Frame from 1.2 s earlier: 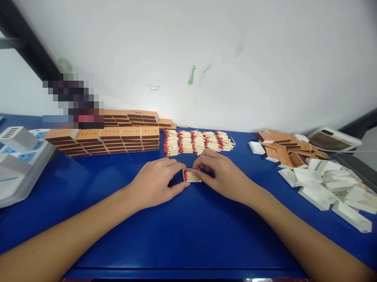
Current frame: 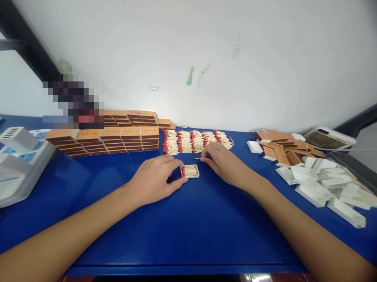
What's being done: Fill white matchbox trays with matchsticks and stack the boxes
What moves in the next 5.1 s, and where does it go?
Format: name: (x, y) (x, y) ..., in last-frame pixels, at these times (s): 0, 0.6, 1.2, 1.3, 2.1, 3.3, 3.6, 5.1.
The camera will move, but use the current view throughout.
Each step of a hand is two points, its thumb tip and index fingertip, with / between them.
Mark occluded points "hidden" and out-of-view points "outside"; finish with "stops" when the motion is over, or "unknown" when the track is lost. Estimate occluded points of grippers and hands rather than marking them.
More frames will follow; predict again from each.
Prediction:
red-tipped matchstick: (199, 159) (193, 166) hidden hidden hidden hidden hidden hidden
red-tipped matchstick: hidden hidden hidden (198, 155) (191, 165) (190, 171) hidden hidden
right hand: (202, 158)/(205, 161) (200, 163)/(201, 167) (200, 161)/(200, 163) (203, 157)/(201, 159) (198, 163)/(199, 165) (191, 172)/(194, 175) (193, 171)/(196, 175) (192, 172)/(193, 174)

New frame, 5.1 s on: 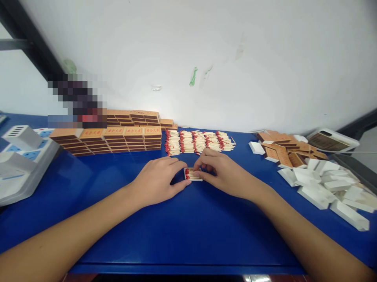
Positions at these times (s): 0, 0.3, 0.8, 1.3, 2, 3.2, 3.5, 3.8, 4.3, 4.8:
red-tipped matchstick: hidden hidden hidden hidden hidden (201, 158) (193, 171) (193, 170) hidden hidden
right hand: (194, 172)/(195, 174) (196, 171)/(198, 176) (202, 161)/(204, 165) (206, 154)/(207, 154) (205, 152)/(206, 155) (202, 158)/(206, 162) (193, 171)/(198, 174) (196, 166)/(199, 170) (206, 152)/(207, 154) (202, 159)/(204, 160)

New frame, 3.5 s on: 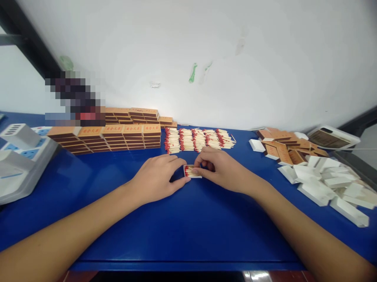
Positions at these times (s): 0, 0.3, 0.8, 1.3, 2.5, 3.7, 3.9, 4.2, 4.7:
white matchbox tray: (193, 172) (193, 172) (193, 171) (193, 171) (193, 172) (193, 171) (192, 168) (190, 160) (188, 166)
red-tipped matchstick: hidden hidden (202, 151) (198, 157) (193, 169) hidden hidden hidden hidden
left hand: (188, 177)/(185, 168) (188, 178)/(186, 169) (188, 178)/(186, 169) (189, 177)/(187, 168) (188, 177)/(185, 169) (188, 178)/(186, 168) (188, 174)/(185, 166) (186, 169)/(183, 160) (184, 172)/(180, 165)
right hand: (192, 169)/(197, 172) (195, 164)/(198, 168) (206, 150)/(206, 151) (201, 157)/(203, 158) (196, 168)/(199, 172) (207, 150)/(208, 153) (210, 148)/(211, 152) (221, 143)/(221, 147) (205, 140)/(205, 145)

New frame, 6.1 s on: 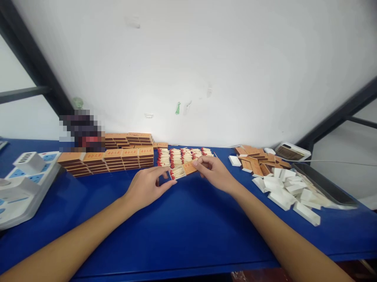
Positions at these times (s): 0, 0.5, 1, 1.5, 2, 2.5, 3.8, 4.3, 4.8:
orange matchbox sleeve: (190, 167) (192, 167) (192, 164) (180, 189) (174, 173) (96, 147) hidden (95, 151) (92, 152)
left hand: (175, 181)/(173, 170) (175, 177)/(172, 165) (175, 176)/(172, 163) (184, 203)/(180, 177) (168, 180)/(171, 166) (91, 147)/(89, 139) unknown
right hand: (192, 161)/(200, 171) (193, 160)/(200, 171) (190, 163)/(187, 165) (182, 179)/(168, 181) (191, 169)/(178, 166) (190, 170)/(190, 179) (188, 170)/(192, 181) stops

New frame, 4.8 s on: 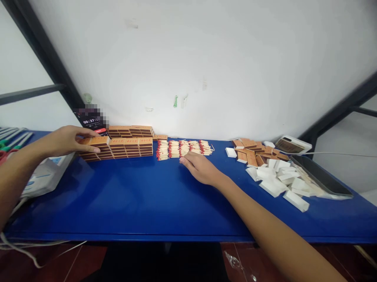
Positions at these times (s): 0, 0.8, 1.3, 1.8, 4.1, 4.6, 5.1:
left hand: (101, 149)/(98, 139) (98, 154)/(97, 137) (94, 155)/(97, 140) (95, 154)/(94, 136) (107, 151)/(103, 132) unknown

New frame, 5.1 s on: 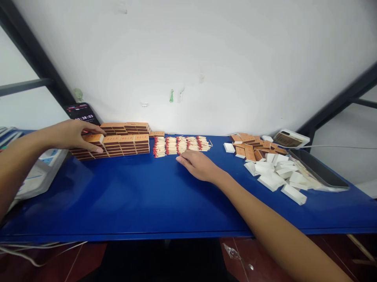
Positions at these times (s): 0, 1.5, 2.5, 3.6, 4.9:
white matchbox tray: (229, 147) (197, 145) (166, 169) stops
red-tipped matchstick: hidden hidden (184, 158) (184, 169) hidden
red-tipped matchstick: hidden hidden hidden (183, 160) (171, 176)
left hand: (104, 148)/(99, 129) (163, 168)/(164, 163) (162, 179)/(163, 169) (163, 178)/(164, 170) (164, 178)/(166, 172)
right hand: (177, 158)/(183, 166) (200, 150)/(203, 154) (186, 157)/(189, 159) (185, 159)/(189, 162) (174, 174)/(176, 176)

